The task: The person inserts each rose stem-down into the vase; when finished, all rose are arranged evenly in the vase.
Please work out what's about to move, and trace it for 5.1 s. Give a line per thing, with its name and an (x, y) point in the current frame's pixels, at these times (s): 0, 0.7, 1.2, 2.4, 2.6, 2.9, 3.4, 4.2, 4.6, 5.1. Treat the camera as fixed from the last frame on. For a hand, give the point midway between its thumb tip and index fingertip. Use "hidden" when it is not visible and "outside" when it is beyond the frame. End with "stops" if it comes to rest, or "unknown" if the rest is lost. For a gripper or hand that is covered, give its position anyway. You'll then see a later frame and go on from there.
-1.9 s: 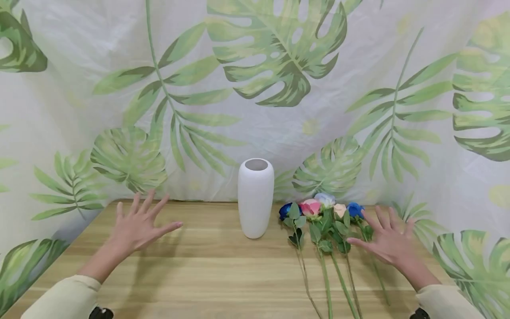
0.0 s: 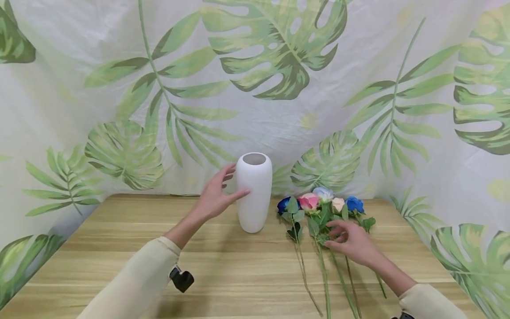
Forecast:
dark blue rose: (296, 236) (296, 236) (292, 236) (286, 230) (290, 225) (291, 215) (296, 197) (304, 180) (306, 172) (311, 165)
left hand: (234, 176) (238, 167) stops
right hand: (315, 234) (291, 256) (285, 261) (287, 248) (289, 240) (291, 232) (290, 223) (292, 204) (291, 197) (291, 185)

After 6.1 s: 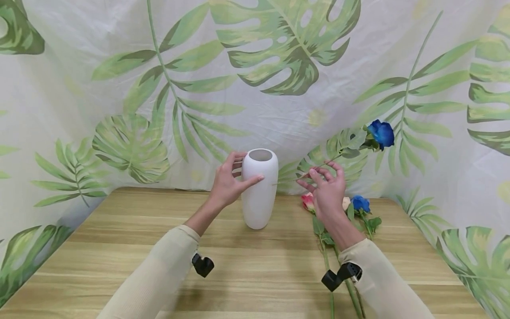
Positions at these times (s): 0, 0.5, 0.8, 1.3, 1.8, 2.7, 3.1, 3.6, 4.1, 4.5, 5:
dark blue rose: (336, 158) (336, 152) (335, 146) (337, 140) (331, 132) (322, 126) (315, 123) (308, 123) (300, 121) (295, 122) (288, 127)
right hand: (308, 164) (307, 156) (306, 151) (306, 142) (297, 139) (292, 138) (289, 135) (283, 135) (280, 132) (275, 134) (268, 142)

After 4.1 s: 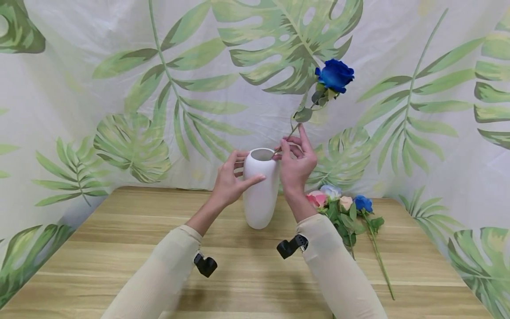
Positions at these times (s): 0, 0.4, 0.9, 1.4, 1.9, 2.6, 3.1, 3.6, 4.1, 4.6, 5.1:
dark blue rose: (302, 121) (297, 121) (290, 126) (283, 130) (282, 132) (275, 137) (260, 153) stops
right hand: (282, 131) (277, 133) (270, 141) (267, 146) (268, 141) (264, 147) (265, 155) (280, 169) (299, 192) (312, 222) (317, 248)

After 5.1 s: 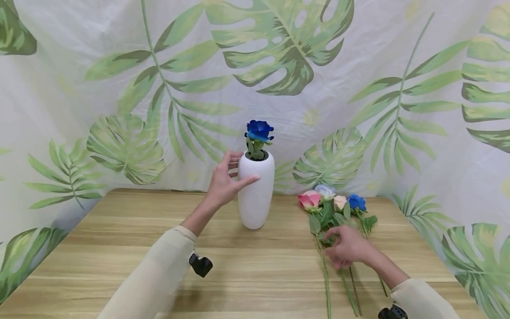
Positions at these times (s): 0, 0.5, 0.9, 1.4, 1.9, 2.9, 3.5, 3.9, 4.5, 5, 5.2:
pink rose: (320, 242) (313, 242) (313, 241) (313, 236) (311, 223) (306, 196) (307, 185) (311, 177) (316, 173) (317, 169) (317, 167)
right hand: (312, 247) (305, 255) (303, 254) (304, 252) (305, 240) (295, 218) (296, 209) (298, 203) (302, 196) (303, 188) (303, 185)

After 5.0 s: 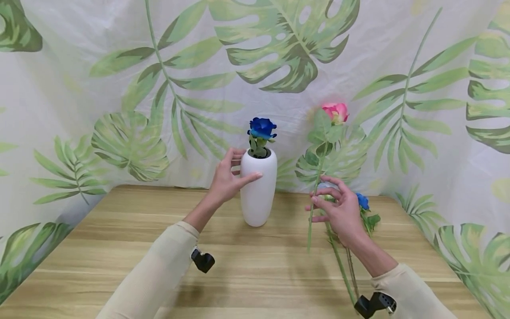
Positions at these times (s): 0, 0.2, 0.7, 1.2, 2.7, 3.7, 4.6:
pink rose: (320, 167) (319, 166) (317, 163) (316, 158) (318, 145) (334, 133) (338, 126)
right hand: (305, 187) (305, 184) (303, 183) (300, 181) (298, 167) (308, 144) (307, 136)

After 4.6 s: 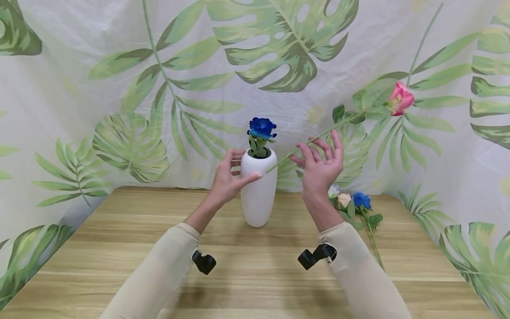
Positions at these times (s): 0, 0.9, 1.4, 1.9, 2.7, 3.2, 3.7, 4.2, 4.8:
pink rose: (338, 125) (347, 119) (338, 116) (321, 115) (305, 115) (302, 113) (298, 112) (285, 118) (273, 134)
right hand: (307, 135) (308, 128) (298, 127) (281, 132) (281, 129) (283, 125) (278, 127) (267, 132) (266, 133)

